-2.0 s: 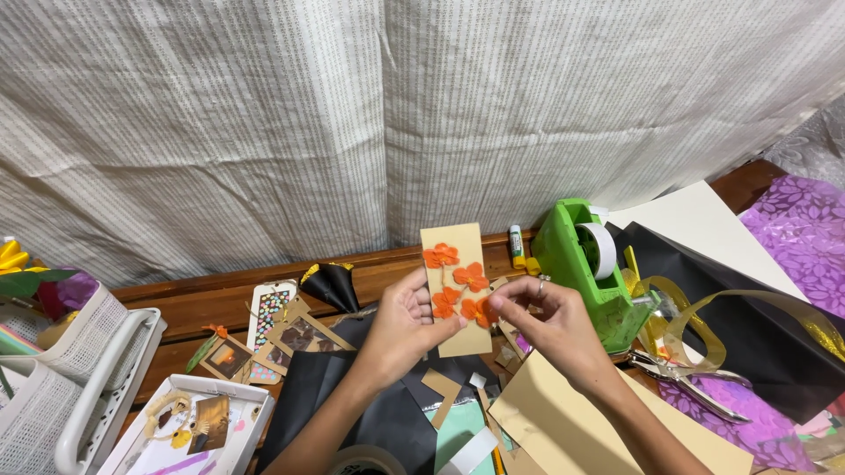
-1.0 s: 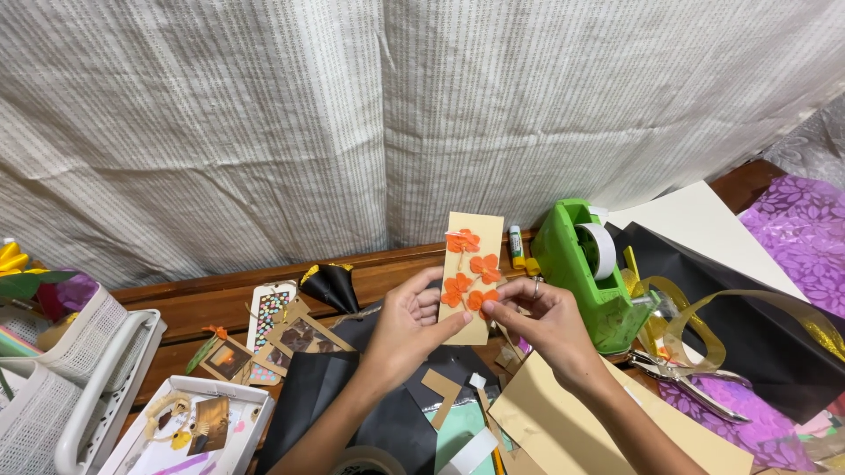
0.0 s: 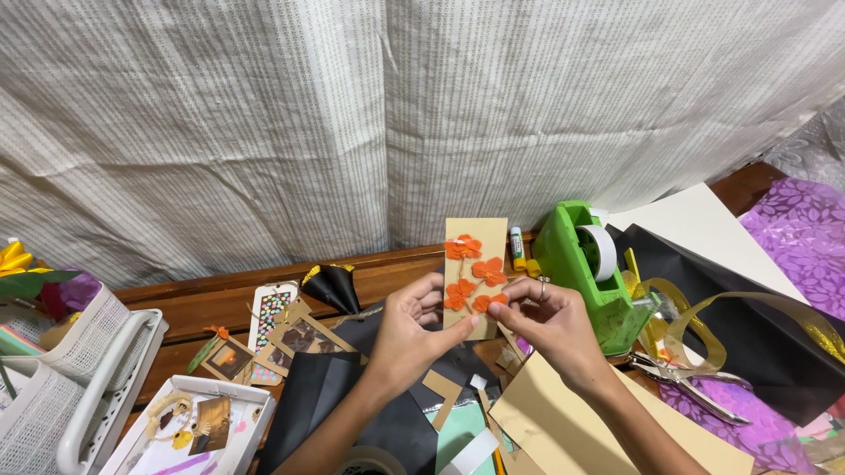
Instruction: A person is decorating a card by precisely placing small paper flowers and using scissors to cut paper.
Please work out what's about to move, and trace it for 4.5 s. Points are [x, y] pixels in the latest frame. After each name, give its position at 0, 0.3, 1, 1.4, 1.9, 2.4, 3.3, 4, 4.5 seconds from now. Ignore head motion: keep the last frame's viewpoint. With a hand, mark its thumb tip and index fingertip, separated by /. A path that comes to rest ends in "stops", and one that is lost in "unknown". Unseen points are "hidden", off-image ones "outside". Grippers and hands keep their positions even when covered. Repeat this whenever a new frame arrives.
left hand: [481, 320]/[473, 292] [480, 321]/[476, 288] [481, 313]/[474, 294] [473, 308]/[469, 290] stops
right hand: [491, 308]/[495, 310] [495, 303]/[498, 309] [489, 307]/[498, 309] [501, 296]/[496, 304] [491, 306]/[495, 302] [492, 313]/[494, 307] [509, 285]/[496, 303] [500, 295]/[497, 295] [501, 296]/[501, 296]

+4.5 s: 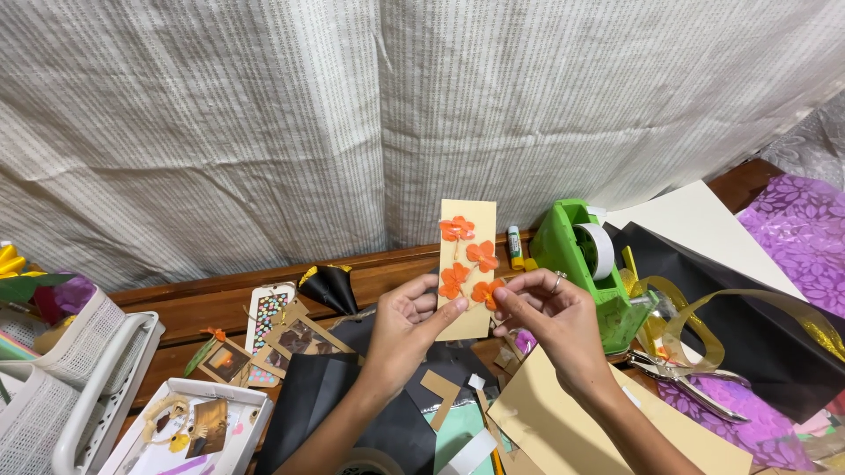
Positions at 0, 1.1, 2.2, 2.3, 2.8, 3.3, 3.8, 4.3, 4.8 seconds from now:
beige card with orange flowers: [466, 270] [471, 284] [464, 283] [461, 282] [465, 300] [469, 308] [454, 275] [457, 278] [466, 286]
orange paper flower: [487, 293] [484, 304] [481, 308] [478, 307] [473, 326] [474, 338] [470, 301] [473, 303] [481, 315]
left hand: [468, 304]/[467, 280] [475, 318]/[478, 295] [473, 317]/[473, 296] [472, 315]/[471, 293] [465, 333]/[470, 314] [462, 343]/[468, 328] [462, 306]/[461, 290] [465, 311]/[465, 290] [468, 320]/[472, 295]
right hand: [498, 296]/[499, 296] [482, 306]/[487, 315] [499, 291]/[487, 295] [510, 275]/[498, 279] [513, 277]/[503, 276] [522, 275]/[510, 275] [491, 295]/[491, 290] [484, 310]/[487, 303] [492, 329]/[495, 324]

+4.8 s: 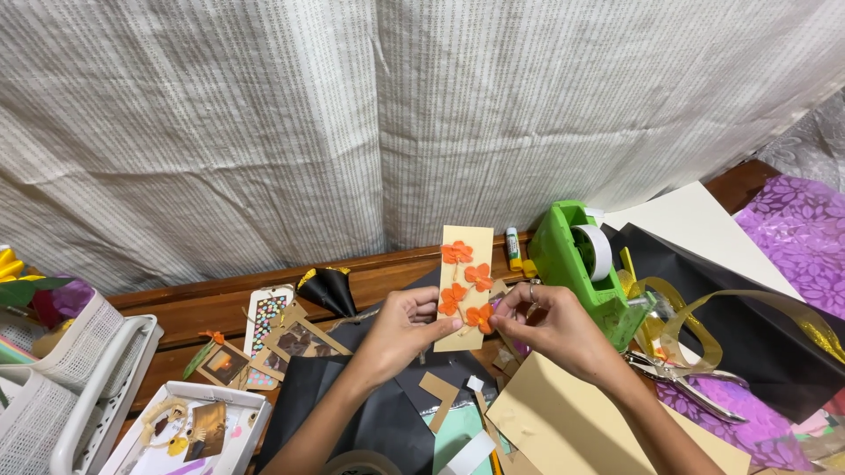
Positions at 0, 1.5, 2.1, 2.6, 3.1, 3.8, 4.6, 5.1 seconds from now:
orange paper flower: [479, 317] [480, 302] [475, 303] [474, 302] [475, 299] [474, 301] [472, 312] [472, 312]
left hand: [466, 322]/[470, 297] [467, 318]/[463, 271] [472, 325]/[457, 268] [469, 308]/[456, 267] [468, 314]/[453, 267] [469, 317]/[456, 270] [470, 315]/[460, 267] [469, 317]/[468, 282]
right hand: [490, 331]/[493, 326] [495, 301]/[494, 296] [488, 307]/[494, 302] [488, 306]/[495, 300] [488, 304]/[498, 298] [485, 309]/[494, 300] [481, 323]/[489, 301] [479, 314]/[481, 309]

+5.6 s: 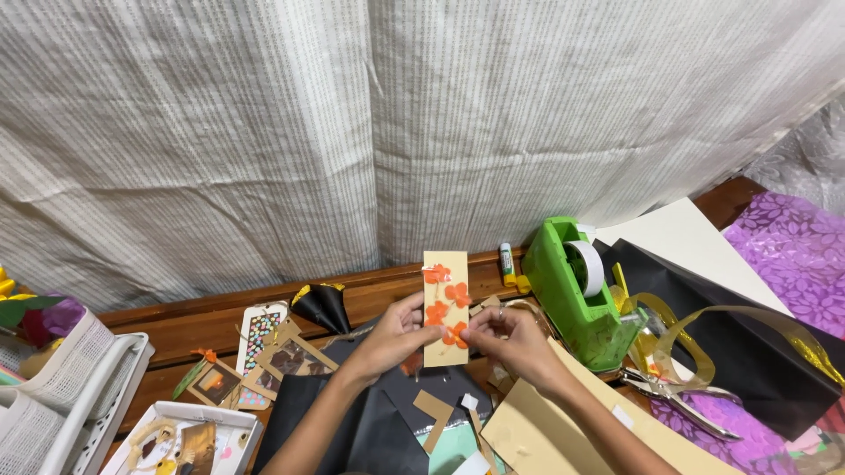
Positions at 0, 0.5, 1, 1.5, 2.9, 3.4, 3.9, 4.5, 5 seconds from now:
beige card with orange flowers: [446, 307] [436, 294] [437, 288] [437, 298] [429, 295] [431, 296] [433, 298] [432, 299] [425, 294]
orange paper flower: [456, 334] [444, 313] [450, 306] [448, 312] [442, 310] [445, 312] [444, 319] [445, 314] [440, 310]
left hand: [449, 330]/[452, 291] [438, 314]/[421, 282] [432, 311]/[430, 280] [432, 318]/[434, 296] [437, 316]/[426, 297] stops
right hand: [464, 337]/[467, 334] [451, 313]/[452, 314] [460, 310]/[458, 308] [457, 317]/[456, 314] [458, 312]/[453, 313] [451, 317]/[451, 318] [448, 323]/[450, 318] [449, 319]/[449, 320] [451, 315]/[449, 320]

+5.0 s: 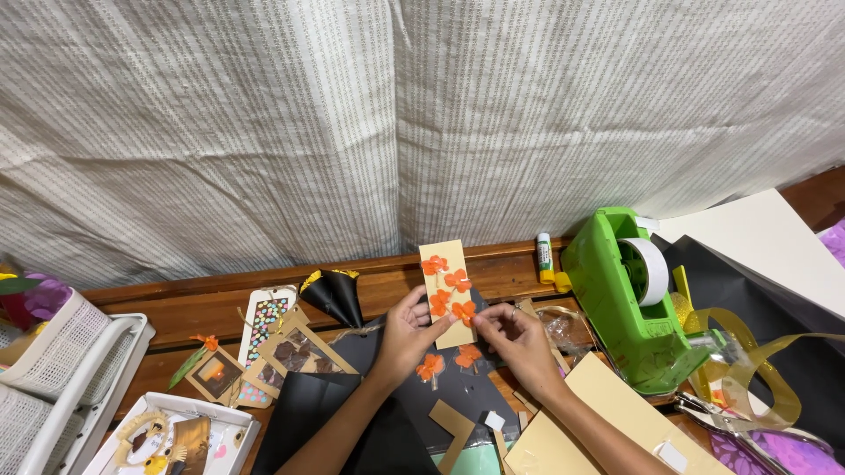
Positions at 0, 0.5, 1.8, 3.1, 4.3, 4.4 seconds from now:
beige card with orange flowers: [448, 293] [454, 293] [458, 298] [461, 305] stops
left hand: [456, 317]/[448, 291] [451, 315]/[445, 281] [460, 326]/[451, 287] [462, 325]/[457, 316] stops

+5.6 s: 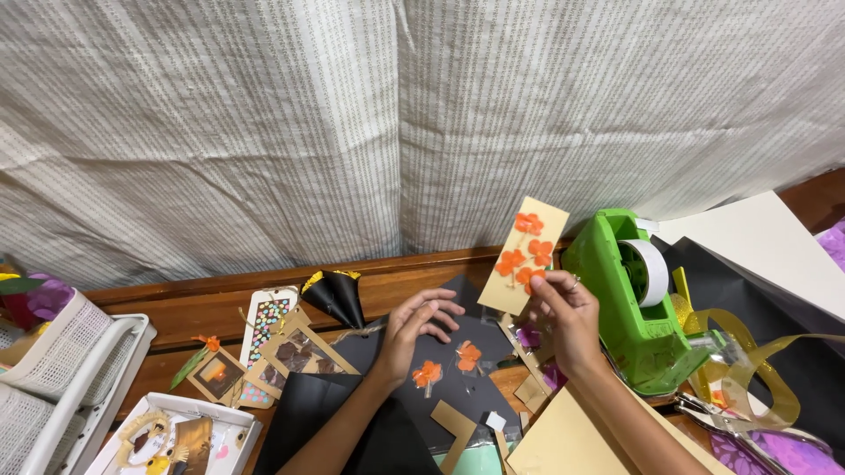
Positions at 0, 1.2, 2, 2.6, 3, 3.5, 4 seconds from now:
beige card with orange flowers: [524, 256] [514, 325] [531, 441] stops
orange paper flower: [529, 278] [531, 333] outside outside stops
left hand: [434, 301]/[455, 294] [415, 285]/[451, 295] outside outside outside outside outside
right hand: [536, 284]/[532, 284] [538, 336]/[541, 345] [600, 462]/[593, 464] outside unknown

